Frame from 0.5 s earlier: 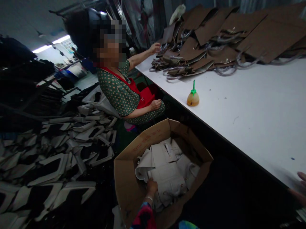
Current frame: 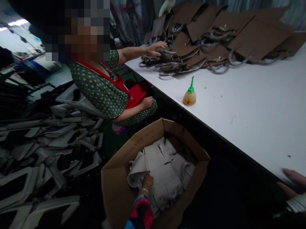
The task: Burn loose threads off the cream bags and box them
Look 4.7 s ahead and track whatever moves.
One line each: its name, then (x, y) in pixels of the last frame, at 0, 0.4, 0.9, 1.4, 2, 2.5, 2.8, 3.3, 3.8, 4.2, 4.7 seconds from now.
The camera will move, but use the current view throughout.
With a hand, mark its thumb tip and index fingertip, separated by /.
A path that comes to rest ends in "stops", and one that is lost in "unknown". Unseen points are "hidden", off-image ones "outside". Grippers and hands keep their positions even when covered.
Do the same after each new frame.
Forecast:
cream leather bag: (164, 181) (168, 183) (182, 228) hidden hidden hidden hidden hidden outside outside outside

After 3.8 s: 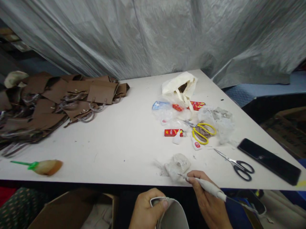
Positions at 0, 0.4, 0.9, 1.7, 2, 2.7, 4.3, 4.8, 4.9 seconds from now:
white tape-wrapped pointed tool: (210, 188) (195, 187) (212, 189) (197, 190) (203, 202) (199, 188) (192, 195) outside outside
cream leather bag: (171, 216) (170, 208) (168, 208) (172, 219) (171, 214) (162, 207) (159, 217) (152, 224) outside
left hand: (169, 201)/(166, 207) (168, 198)/(167, 201) (166, 199)/(167, 200) (172, 206)/(171, 209) (170, 207)/(168, 209) (161, 188)/(158, 190) (160, 194)/(160, 196) (159, 197)/(158, 199) (159, 200)/(158, 201)
right hand: (192, 178)/(189, 182) (180, 177)/(180, 180) (189, 177)/(187, 180) (181, 187)/(182, 202) (183, 193)/(181, 207) (182, 175)/(180, 180) (173, 190)/(170, 197) (165, 217)/(162, 214) (167, 225)/(164, 218)

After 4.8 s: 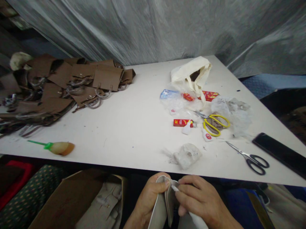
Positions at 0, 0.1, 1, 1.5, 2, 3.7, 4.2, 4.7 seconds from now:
white tape-wrapped pointed tool: (195, 218) (199, 222) outside outside outside (180, 228) outside hidden
cream leather bag: (167, 207) (168, 210) outside outside outside outside hidden hidden
left hand: (171, 183)/(169, 184) (171, 185)/(168, 186) outside outside outside unknown
right hand: (177, 201)/(174, 197) (181, 208)/(178, 201) outside outside outside (174, 218)/(175, 226) outside unknown

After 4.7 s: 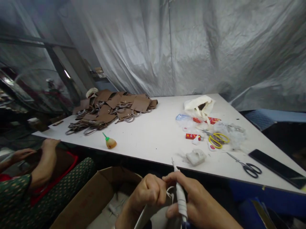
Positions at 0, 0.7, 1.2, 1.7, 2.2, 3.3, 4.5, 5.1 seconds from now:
white tape-wrapped pointed tool: (181, 198) (185, 198) (188, 197) (190, 182) (219, 171) (211, 161) (211, 164) (211, 160)
cream leather bag: (158, 215) (167, 211) (166, 203) (177, 191) (176, 175) (187, 174) (191, 176) (186, 174)
left hand: (159, 191)/(151, 207) (167, 192)/(166, 193) (164, 169)/(173, 164) (181, 178)/(183, 176) (178, 163)/(178, 168) (188, 167)/(189, 170) (191, 169)/(191, 172) (187, 166)/(186, 170)
right hand: (168, 216)/(165, 185) (177, 194)/(175, 194) (178, 190)/(177, 192) (179, 174)/(178, 178) (205, 161)/(203, 160) (199, 155)/(199, 156) (200, 161)/(198, 170) (200, 154)/(198, 157)

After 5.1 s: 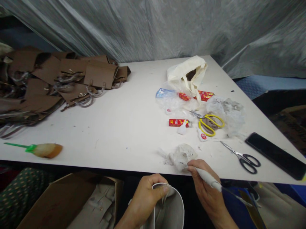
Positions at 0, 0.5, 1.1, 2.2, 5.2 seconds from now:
white tape-wrapped pointed tool: (208, 179) (197, 181) (199, 183) outside hidden
cream leather bag: (167, 207) (165, 210) (166, 214) outside hidden
left hand: (169, 189)/(168, 192) (166, 191)/(164, 194) (168, 193)/(167, 195) (168, 202)/(163, 203) outside
right hand: (190, 167)/(187, 169) (183, 169)/(184, 172) (183, 180)/(180, 193) outside unknown

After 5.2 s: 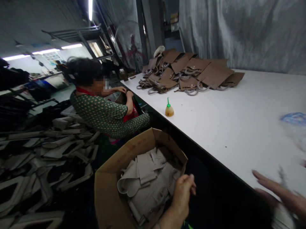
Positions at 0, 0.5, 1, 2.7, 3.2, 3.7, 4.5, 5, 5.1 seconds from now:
white tape-wrapped pointed tool: hidden (216, 159) (213, 157) outside hidden hidden outside outside outside
cream leather bag: (153, 194) (153, 194) hidden (193, 197) (213, 210) outside outside (234, 214) (235, 211)
left hand: (193, 174)/(194, 186) (176, 156)/(174, 155) unknown

